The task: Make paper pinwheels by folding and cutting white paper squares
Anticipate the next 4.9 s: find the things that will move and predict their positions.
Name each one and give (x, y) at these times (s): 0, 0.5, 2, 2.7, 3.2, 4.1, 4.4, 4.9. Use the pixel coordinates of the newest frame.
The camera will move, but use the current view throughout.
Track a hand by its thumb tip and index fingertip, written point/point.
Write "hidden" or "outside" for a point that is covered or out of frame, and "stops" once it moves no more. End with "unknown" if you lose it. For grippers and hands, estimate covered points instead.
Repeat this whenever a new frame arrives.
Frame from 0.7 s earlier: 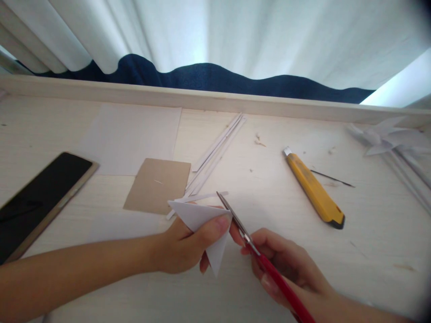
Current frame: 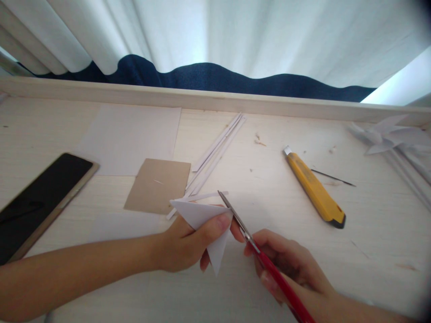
creased white paper square: (207, 226) (207, 219) (227, 218) (231, 218) (245, 271) (249, 285) (247, 251) (245, 238)
red-handled scissors: (260, 255) (259, 248) (269, 195) (298, 217) stops
left hand: (226, 216)/(238, 241) (228, 207)/(238, 232) (239, 233)/(249, 199) (239, 235)/(233, 265) (254, 300)/(227, 311) (232, 234)/(222, 280) (219, 212)/(229, 259) (216, 206)/(220, 239)
right hand: (252, 268)/(245, 260) (253, 267)/(253, 265) (273, 198)/(278, 186) (277, 213)/(271, 194) (285, 266)/(281, 261) (312, 286)/outside (297, 245)/(291, 266) (312, 232)/(305, 201)

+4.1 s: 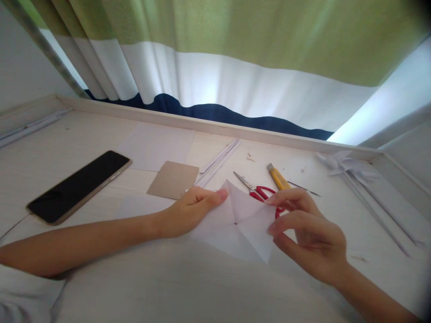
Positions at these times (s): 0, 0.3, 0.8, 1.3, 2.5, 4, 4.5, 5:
creased white paper square: (236, 223) (236, 209) (235, 202) (235, 201) (234, 196) (239, 215) (237, 223) (238, 222)
left hand: (228, 192)/(220, 224) (222, 180)/(225, 211) (220, 180)/(219, 206) (221, 183)/(208, 206) (216, 177)/(203, 199) (237, 216)/(241, 218) (230, 201)/(230, 221) (229, 200)/(225, 226)
right hand: (272, 229)/(270, 237) (268, 213)/(262, 219) (275, 201)/(270, 183) (250, 224)/(249, 208) (252, 215)/(256, 216) (254, 214)/(242, 208) (253, 219)/(242, 209) (261, 206)/(263, 225)

